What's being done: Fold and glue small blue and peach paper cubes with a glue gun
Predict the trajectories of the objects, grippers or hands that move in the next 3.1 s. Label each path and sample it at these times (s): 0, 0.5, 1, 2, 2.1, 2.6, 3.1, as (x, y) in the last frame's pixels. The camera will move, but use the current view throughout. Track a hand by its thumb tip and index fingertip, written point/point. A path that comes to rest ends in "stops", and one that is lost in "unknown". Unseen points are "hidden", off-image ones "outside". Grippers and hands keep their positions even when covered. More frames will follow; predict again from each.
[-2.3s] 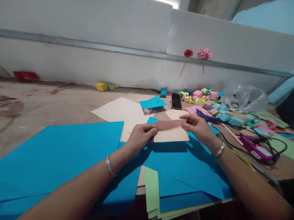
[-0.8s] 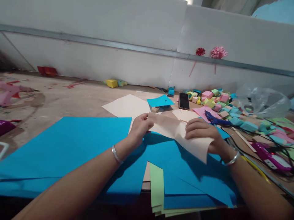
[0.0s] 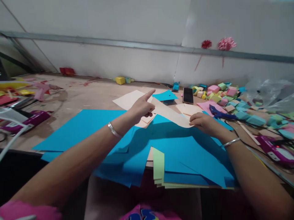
peach paper strip: (171, 115) (165, 131) (171, 128) (169, 131) (170, 131) (170, 129) (172, 118)
left hand: (154, 111)/(154, 92) (148, 134)/(154, 118) (158, 130)/(157, 135) (155, 127)/(149, 131) (155, 127)/(149, 131) (155, 126)/(149, 128) (153, 108)/(148, 112)
right hand: (192, 125)/(190, 129) (187, 136)/(186, 137) (185, 128)/(187, 132) (187, 128)/(191, 131) (187, 128)/(191, 131) (188, 125)/(192, 130) (195, 114)/(195, 118)

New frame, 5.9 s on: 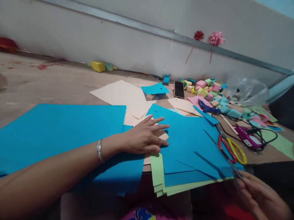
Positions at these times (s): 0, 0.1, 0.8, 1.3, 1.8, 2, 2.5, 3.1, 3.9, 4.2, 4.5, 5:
peach paper strip: (161, 136) (159, 138) (166, 140) (166, 140) (164, 139) stops
craft knife: hidden (218, 161) (206, 161) (206, 167) (204, 169) (202, 170) (201, 167) (199, 166) (197, 168) (197, 168) (193, 167) (182, 168)
left hand: (161, 152)/(170, 144) (160, 148)/(170, 139) (163, 154)/(170, 141) (163, 152)/(171, 140) (162, 151)/(173, 149) (162, 154)/(172, 150) stops

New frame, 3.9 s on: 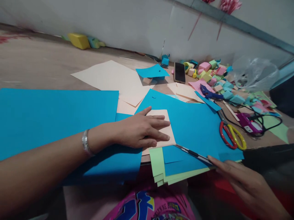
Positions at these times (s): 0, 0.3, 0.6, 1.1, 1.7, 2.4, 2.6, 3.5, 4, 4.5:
peach paper strip: (162, 129) (162, 129) (161, 129) (162, 130) (163, 129) (160, 130) (160, 131) (158, 113) (172, 87) (156, 104)
cut peach paper piece: hidden hidden hidden hidden hidden hidden hidden hidden (151, 102) (153, 96)
craft knife: (196, 155) (196, 155) (192, 154) (181, 156) (171, 155) (210, 125) (210, 124) hidden hidden (211, 123)
left hand: (159, 146)/(170, 142) (159, 145)/(171, 142) (158, 145)/(172, 142) (159, 145)/(171, 142) (159, 146)/(172, 143) (158, 128)/(161, 107) (156, 132)/(161, 107) (149, 105)/(145, 100) (142, 98)/(138, 89) (128, 102)/(130, 104)
right hand: (224, 172)/(210, 158) (225, 172)/(210, 158) (223, 169)/(207, 156) (217, 170)/(198, 158) (203, 167)/(185, 156) (228, 143)/(224, 132) (219, 139)/(214, 132) (161, 105)/(166, 110) (175, 91)/(175, 97) (165, 105)/(164, 109)

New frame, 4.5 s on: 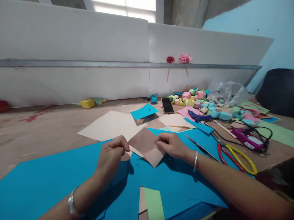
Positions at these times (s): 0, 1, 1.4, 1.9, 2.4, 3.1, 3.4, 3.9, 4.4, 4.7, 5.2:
peach paper strip: (148, 147) (147, 165) (143, 173) (151, 170) (160, 145) stops
blue paper strip: (199, 126) (199, 126) (199, 126) (199, 126) (199, 126) (195, 124) (198, 123) (158, 155) (172, 173) (170, 183) (157, 183)
left hand: (124, 153)/(125, 154) (129, 149)/(129, 145) (147, 151)/(141, 161) (148, 153)/(141, 167) (135, 139)/(139, 143) (136, 142)/(141, 145) (135, 140)/(140, 144) (148, 153)/(144, 151) (155, 209)/outside (150, 174)/(157, 187) (147, 152)/(146, 153)
right hand: (158, 144)/(158, 148) (161, 147)/(154, 155) (148, 161)/(149, 162) (146, 162)/(152, 168) (148, 175)/(150, 155) (203, 129)/(206, 131) (210, 129)/(211, 132) (171, 163)/(183, 167) (178, 142)/(183, 142) (179, 149)/(184, 145) (171, 176)/(165, 162)

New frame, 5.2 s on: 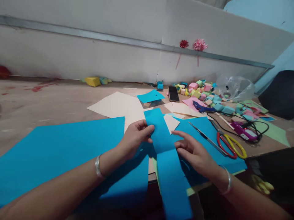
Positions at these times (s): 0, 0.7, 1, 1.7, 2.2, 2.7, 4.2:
blue paper strip: (165, 153) (168, 149) (168, 151) (175, 154) (175, 155) (173, 154) (172, 161)
craft knife: (206, 137) (206, 137) (205, 135) (212, 159) (211, 161) (210, 160) (193, 160)
left hand: (159, 127)/(156, 130) (165, 143)/(164, 124) (158, 140)/(161, 131) (163, 139)/(164, 135) (162, 139)/(164, 135) (161, 139)/(163, 135) (169, 160)/(177, 156)
right hand: (177, 149)/(172, 138) (180, 149)/(183, 151) (210, 142)/(205, 136) (232, 164)/(220, 160) (233, 167)/(222, 161) (234, 165)/(221, 157) (214, 162)/(198, 157)

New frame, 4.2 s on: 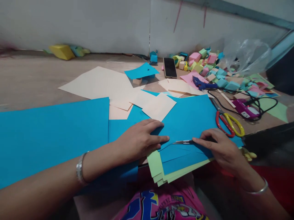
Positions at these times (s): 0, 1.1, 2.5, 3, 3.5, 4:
blue paper strip: (164, 144) (163, 145) (146, 141) (150, 134) (148, 108) (143, 101)
craft knife: (186, 142) (187, 142) (193, 129) (193, 129) (193, 129) hidden
left hand: (160, 144)/(169, 139) (160, 145)/(169, 140) (131, 98)/(141, 104) (132, 98)/(141, 104) (133, 100)/(138, 112) (136, 103)/(132, 99)
right hand: (208, 143)/(192, 139) (212, 143)/(198, 137) (169, 129)/(169, 130) (159, 151)/(154, 147) (167, 95)/(168, 103) (160, 92)/(159, 81)

